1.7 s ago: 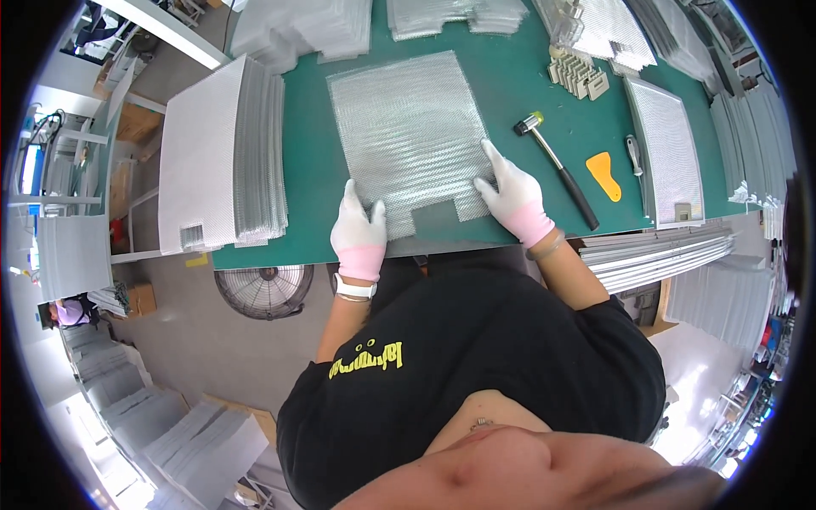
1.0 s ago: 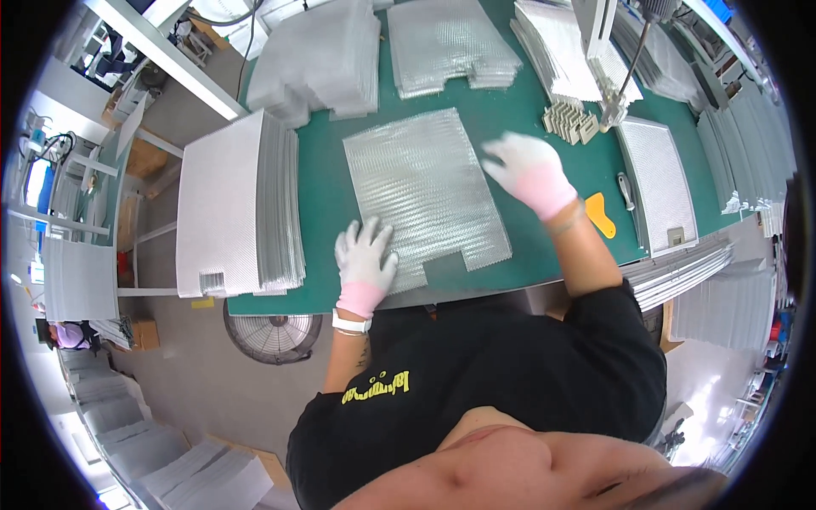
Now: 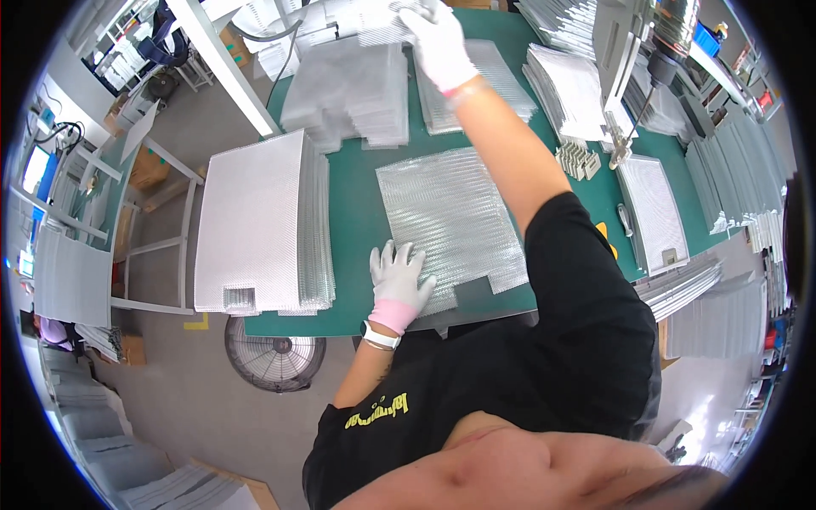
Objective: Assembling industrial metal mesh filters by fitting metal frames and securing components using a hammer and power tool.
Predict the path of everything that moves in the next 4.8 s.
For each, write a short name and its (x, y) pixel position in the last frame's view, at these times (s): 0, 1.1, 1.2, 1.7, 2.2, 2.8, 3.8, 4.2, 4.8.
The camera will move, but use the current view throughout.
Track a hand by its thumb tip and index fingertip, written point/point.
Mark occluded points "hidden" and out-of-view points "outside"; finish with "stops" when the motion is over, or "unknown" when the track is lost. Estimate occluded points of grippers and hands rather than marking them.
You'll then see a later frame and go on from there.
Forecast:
fine gray mesh sheet: (344, 23) (470, 208) (472, 214) (467, 225) (470, 222) (488, 218) (488, 218) (488, 218) hidden
coarse shiny mesh sheet: (570, 92) (570, 92) (570, 92) (570, 92) (570, 92) (593, 101) (463, 147) (467, 198) (448, 221)
left hand: (432, 279)/(421, 255) (423, 282)/(365, 250) (424, 280)/(372, 247) (420, 274)/(379, 241) (419, 273)/(379, 241) (415, 262)/(399, 232) (479, 236)/(461, 208) (440, 267)/(390, 238) (430, 277)/(391, 243)
right hand: (403, 16)/outside (530, 264)/(526, 237) (527, 261)/(523, 237) (509, 262)/(507, 242) (506, 264)/(506, 244) (576, 125)/(597, 113) (496, 270)/(533, 208) (531, 248)/(552, 194) (500, 259)/(508, 221)

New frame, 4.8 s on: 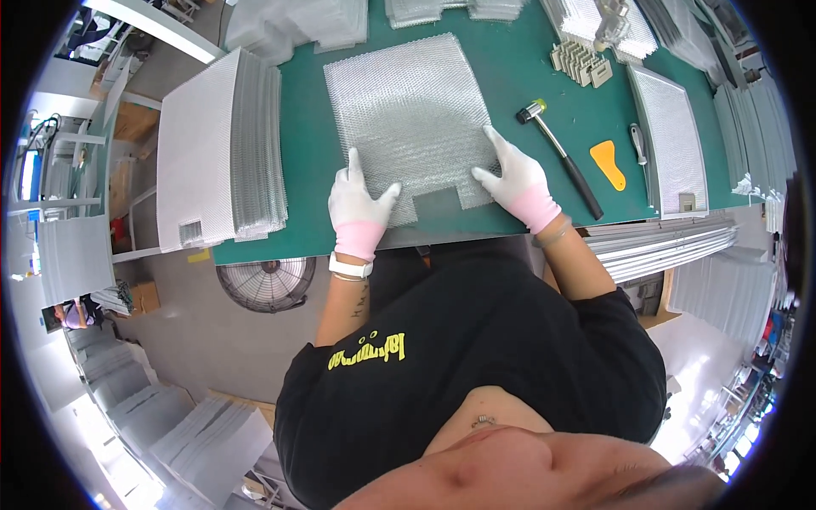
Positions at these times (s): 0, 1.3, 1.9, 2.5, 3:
coarse shiny mesh sheet: (411, 125) (431, 148) (427, 153) (429, 163) (429, 162)
gray-beige plastic latch: hidden (590, 72) (527, 196) (442, 255) (445, 254)
left hand: (396, 188)/(350, 152) (399, 213)/(378, 167) (400, 250)/(414, 245) (403, 253)/(417, 247) (411, 250)/(424, 246)
right hand: (479, 171)/(490, 126) (585, 78)/(598, 58) (525, 204)/(523, 193) (451, 258)/(437, 253) (452, 257)/(441, 251)

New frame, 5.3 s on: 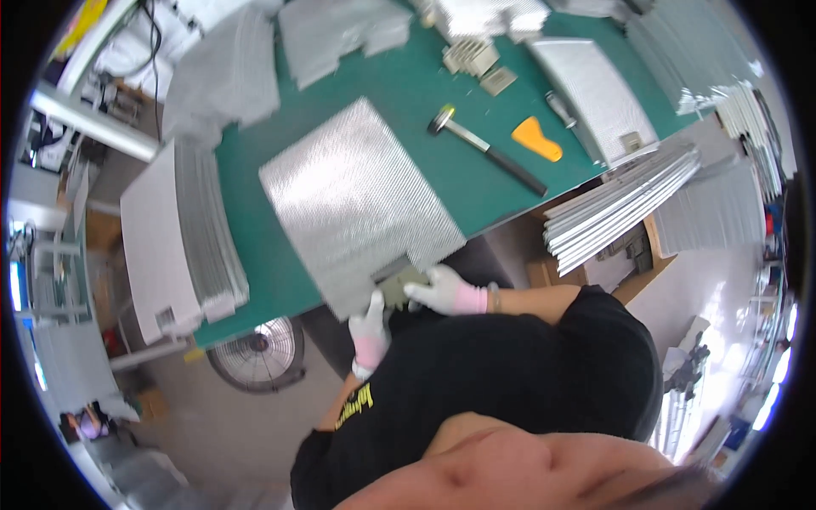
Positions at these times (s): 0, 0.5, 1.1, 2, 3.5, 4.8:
coarse shiny mesh sheet: (361, 204) (356, 207) (356, 207) (386, 212) (387, 192) (346, 149)
gray-beige plastic latch: (403, 286) (413, 280) (412, 287) (463, 264) (451, 247) (381, 202)
left hand: (377, 292)/(382, 287) (400, 287)/(404, 278) (398, 290)/(411, 285) (446, 249)/(442, 210) (450, 256)/(444, 208) (409, 251)/(411, 222)
right hand: (407, 290)/(406, 291) (413, 283)/(414, 290) (432, 256)/(431, 271) (476, 241)/(457, 247) (443, 253)/(431, 278) (595, 230)/(593, 245)

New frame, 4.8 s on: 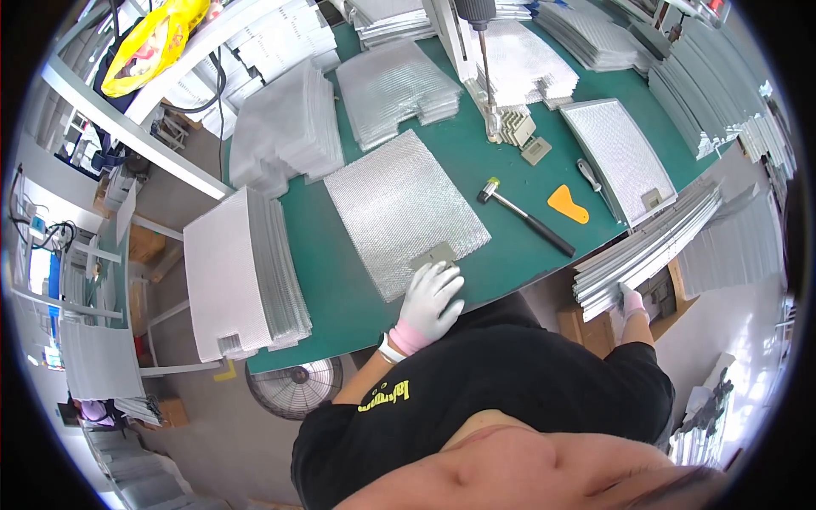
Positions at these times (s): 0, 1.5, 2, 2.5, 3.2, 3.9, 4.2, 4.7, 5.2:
coarse shiny mesh sheet: (407, 213) (413, 215) (413, 215) (416, 240) (408, 198) (411, 198) (414, 197) (409, 217) (397, 218)
gray-beige plastic latch: (433, 259) (435, 261) (435, 261) (417, 300) (416, 248) (420, 246) (421, 245) (433, 259) (432, 264)
bendable aluminum frame strip: (637, 261) (508, 365) (509, 290) (494, 286) (505, 280) (511, 282) (508, 284) (526, 278) (528, 292)
left hand: (458, 303)/(461, 279) (307, 309)/(340, 324) (374, 316)/(379, 314) (462, 305)/(474, 299) (471, 228)/(473, 225) (473, 224)/(477, 220) (474, 223)/(480, 218) (488, 260)/(492, 242) (371, 295)/(360, 261)
right hand: (621, 279)/(618, 293) (676, 157)/(663, 162) (501, 138)/(493, 147) (481, 284)/(473, 265) (504, 283)/(500, 252) (511, 284)/(504, 253) (507, 291)/(503, 258) (487, 225)/(482, 209) (481, 236)/(470, 227)

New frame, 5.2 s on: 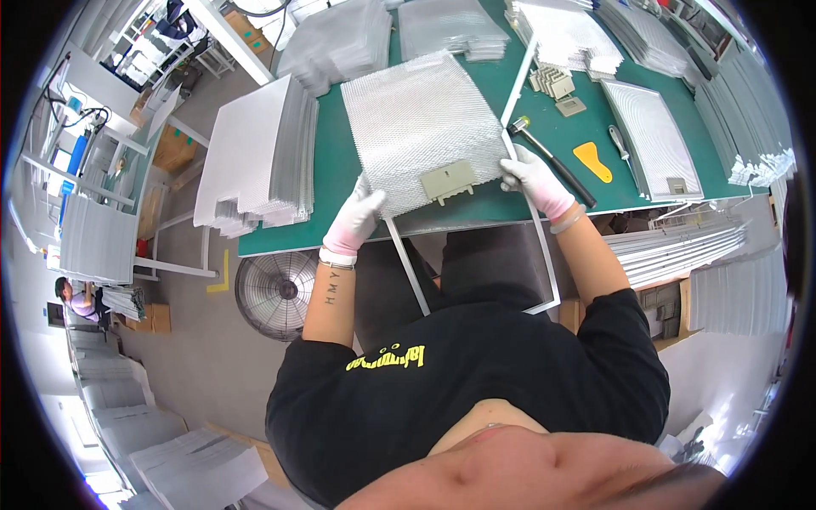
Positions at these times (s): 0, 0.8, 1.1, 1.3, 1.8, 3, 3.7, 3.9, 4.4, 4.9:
coarse shiny mesh sheet: (423, 130) (448, 92) (441, 100) (414, 95) (307, 37) (390, 74) (401, 130) (417, 145) (469, 260) (449, 239)
gray-beige plastic latch: (447, 180) (468, 180) (465, 182) (441, 187) (354, 159) (411, 151) (404, 162) (410, 166) (421, 177) hidden
bendable aluminum frame strip: (538, 229) (544, 230) (541, 227) (525, 220) (476, 180) (473, 141) (452, 119) (544, 12) (495, 163) (482, 133)
left hand: (379, 188)/(377, 159) (396, 198)/(367, 152) (382, 199)/(334, 157) (347, 205)/(338, 183) (252, 193)/(236, 167) (305, 128)/(297, 117) (292, 152)/(284, 125) (303, 150)/(308, 147) (428, 230)/(437, 200) (392, 169)/(434, 185)
right hand: (501, 162)/(493, 154) (534, 167)/(528, 148) (530, 168)/(524, 141) (513, 166)/(506, 140) (453, 117)/(437, 89) (478, 64)/(502, 81) (504, 61)/(487, 44) (520, 62)/(504, 60) (589, 241)/(579, 213) (582, 185)/(559, 168)

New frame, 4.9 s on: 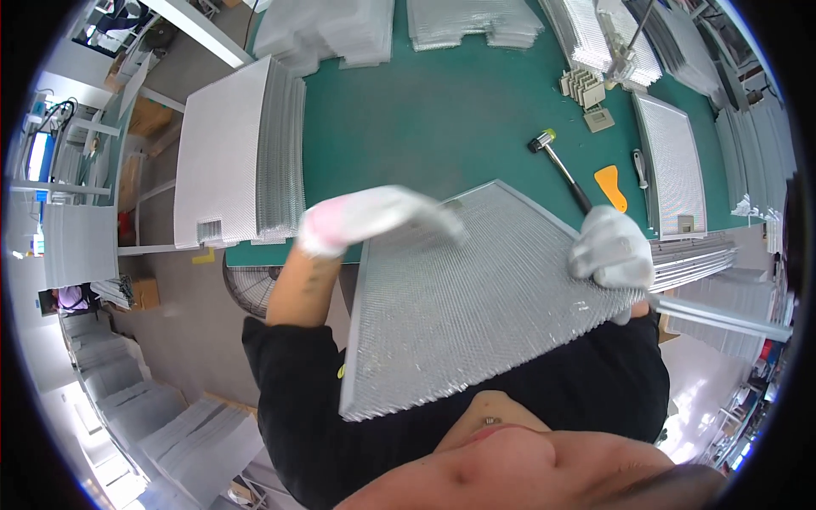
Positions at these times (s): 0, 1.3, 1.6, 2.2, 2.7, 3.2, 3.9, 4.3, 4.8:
coarse shiny mesh sheet: (469, 300) (480, 312) (480, 315) (479, 234) (462, 230) (441, 174) (449, 191) (423, 214) (410, 214)
gray-beige plastic latch: hidden (455, 212) (457, 210) (463, 204) (448, 219) (435, 233) (442, 255) (430, 262) (420, 266)
bendable aluminum frame strip: (535, 208) (550, 226) (547, 227) (542, 189) (534, 194) (519, 213) (425, 118) (393, 163) (330, 167)
left hand: (419, 227)/(460, 228) (400, 228)/(417, 202) (482, 220)/(501, 197) (319, 303)/(350, 261) (355, 292)/(335, 262) (330, 186)/(327, 173) (337, 197)/(333, 183) (336, 193)/(328, 172) (350, 185)/(323, 163)
right hand: (621, 321)/(607, 284) (585, 332)/(601, 317) (592, 339)/(607, 320) (600, 221)/(590, 205) (608, 225)/(592, 209) (598, 138)/(618, 64) (597, 143)/(551, 100) (534, 166)/(473, 147) (461, 156)/(378, 155)

